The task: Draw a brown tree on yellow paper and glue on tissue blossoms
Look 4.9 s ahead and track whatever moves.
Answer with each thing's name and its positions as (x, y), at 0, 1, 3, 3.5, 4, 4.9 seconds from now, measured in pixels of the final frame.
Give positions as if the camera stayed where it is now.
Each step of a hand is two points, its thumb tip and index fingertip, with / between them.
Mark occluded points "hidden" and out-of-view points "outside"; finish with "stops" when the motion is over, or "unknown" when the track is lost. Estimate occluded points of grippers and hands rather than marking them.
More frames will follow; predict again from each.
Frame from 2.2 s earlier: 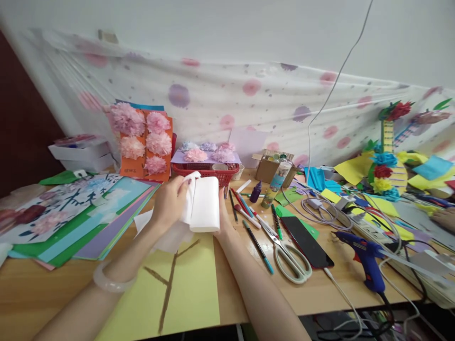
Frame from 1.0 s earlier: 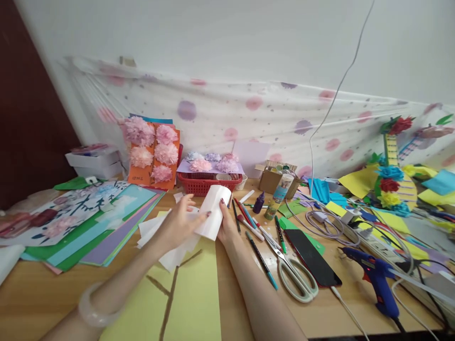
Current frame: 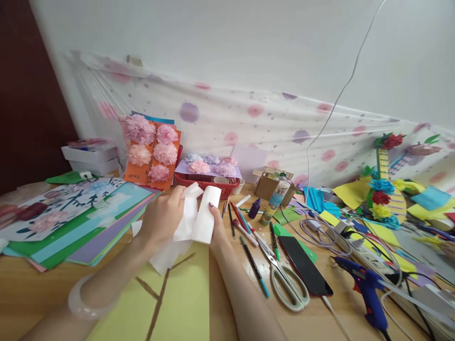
white tissue roll: (205, 214) (200, 213) hidden (195, 224) (216, 203) (162, 176)
white tissue wad: hidden hidden hidden (176, 211) (166, 226) (149, 253)
left hand: (180, 195)/(185, 194) (187, 201)/(188, 206) (156, 209)/(154, 207) (173, 193)/(174, 202) unknown

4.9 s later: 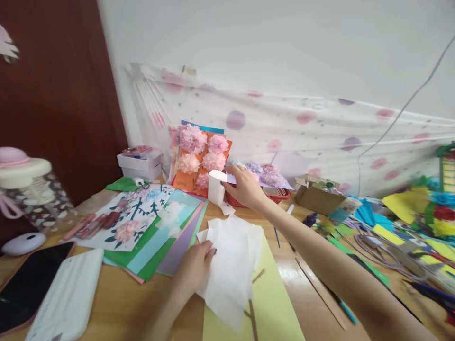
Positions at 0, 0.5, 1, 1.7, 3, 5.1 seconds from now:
stack of white tissue sheets: (240, 246) (240, 246) (240, 246) (240, 246) (255, 261) (245, 268)
white tissue wad: (226, 270) (257, 232) (269, 235) (286, 260) (288, 242) (313, 293)
left hand: (212, 249)/(214, 258) (251, 222)/(244, 216) (262, 226)/(258, 214) (292, 271)/(294, 269) (249, 235)/(238, 239) (310, 283)/(320, 262)
right hand: (224, 184)/(223, 175) (268, 243)/(259, 230) (289, 231)/(275, 224) (273, 232)/(276, 233) (290, 245)/(281, 229) unknown

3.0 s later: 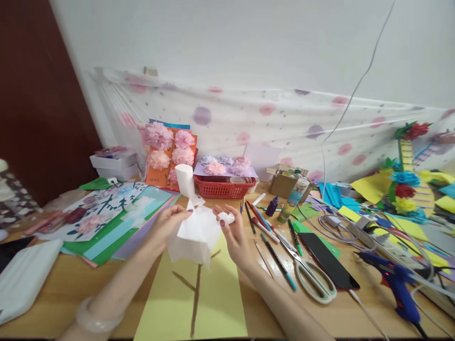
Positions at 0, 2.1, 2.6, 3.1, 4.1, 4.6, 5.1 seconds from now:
stack of white tissue sheets: (193, 237) (178, 240) (178, 240) (181, 243) (143, 227) stops
white tissue wad: (226, 218) (246, 261) hidden hidden (136, 215) (190, 225) (212, 215)
yellow paper with brown tree: (196, 282) (196, 282) (196, 282) (196, 282) (204, 275) stops
left hand: (191, 214)/(184, 219) (245, 253)/(257, 234) unknown

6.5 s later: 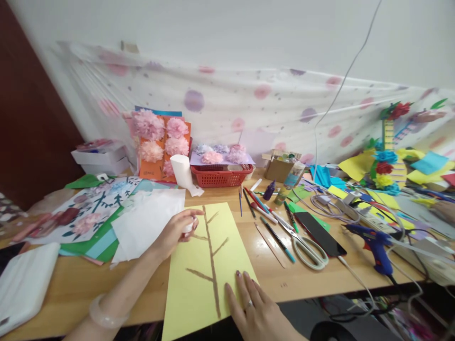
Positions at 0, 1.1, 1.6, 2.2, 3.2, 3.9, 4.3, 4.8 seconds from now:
white tissue wad: (189, 225) (127, 216) (159, 214) (142, 222) (236, 237) (228, 231) (226, 238) (227, 244)
white tissue sheet: hidden (155, 226) (174, 243) (161, 221) (245, 245) (235, 243) (237, 241) (235, 245)
yellow paper with brown tree: (212, 261) (213, 236) stops
left hand: (197, 220)/(203, 216) (135, 216)/(127, 212) (163, 218)/(166, 213) (148, 225)/(144, 215) (231, 243)/(241, 226) (223, 241)/(230, 228) (222, 246)/(231, 236) (223, 244)/(228, 235)
right hand: (242, 306)/(227, 287) (168, 224)/(175, 219) (192, 226)/(200, 231) (172, 207)/(178, 213) (243, 227)/(231, 221) (254, 229)/(230, 223) (232, 241)/(227, 225) (230, 247)/(228, 226)

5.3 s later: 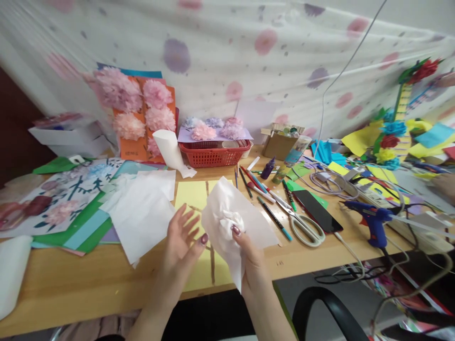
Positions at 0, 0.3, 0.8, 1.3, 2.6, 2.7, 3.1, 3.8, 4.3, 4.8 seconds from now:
white tissue sheet: (235, 228) (230, 230) (235, 230) (235, 226) (239, 236) (241, 235) (241, 233) (233, 243) (231, 259) (238, 267)
left hand: (205, 231)/(195, 207) (205, 224)/(207, 221) (219, 244)/(232, 221) (196, 236)/(199, 220) (222, 219)/(228, 218) (225, 225)/(233, 221) (230, 249)/(239, 238) (226, 234)/(219, 229) (226, 240)/(217, 241) (229, 235)/(232, 241)
right hand: (231, 225)/(230, 208) (230, 226)/(232, 205) (238, 226)/(230, 220) (230, 223)/(231, 213) (228, 227)/(226, 215) (228, 226)/(226, 214) (239, 224)/(226, 217) (238, 226)/(228, 215) (243, 227)/(229, 229) (243, 233)/(225, 231)

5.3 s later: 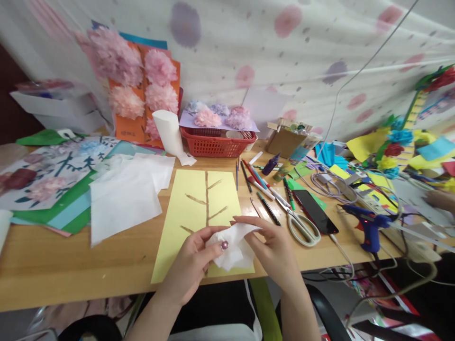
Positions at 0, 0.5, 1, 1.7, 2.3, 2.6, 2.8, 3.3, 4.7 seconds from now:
white tissue sheet: (231, 246) (221, 240) (230, 241) (233, 238) (229, 242) (229, 249) (219, 233) (228, 233) (232, 234)
left hand: (232, 240)/(231, 228) (226, 228)/(227, 222) (227, 233)/(228, 219) (234, 239)/(225, 235) (218, 231)/(221, 230) (223, 229)/(221, 228) (214, 221)/(214, 218) (233, 235)/(224, 225) (228, 225)/(223, 228)
right hand: (244, 229)/(233, 221) (231, 240)/(215, 231) (246, 238)/(243, 216) (241, 227)/(238, 223) (234, 246)/(225, 225) (231, 257)/(224, 232) (253, 238)/(255, 226) (238, 224)/(231, 217) (239, 245)/(231, 229)

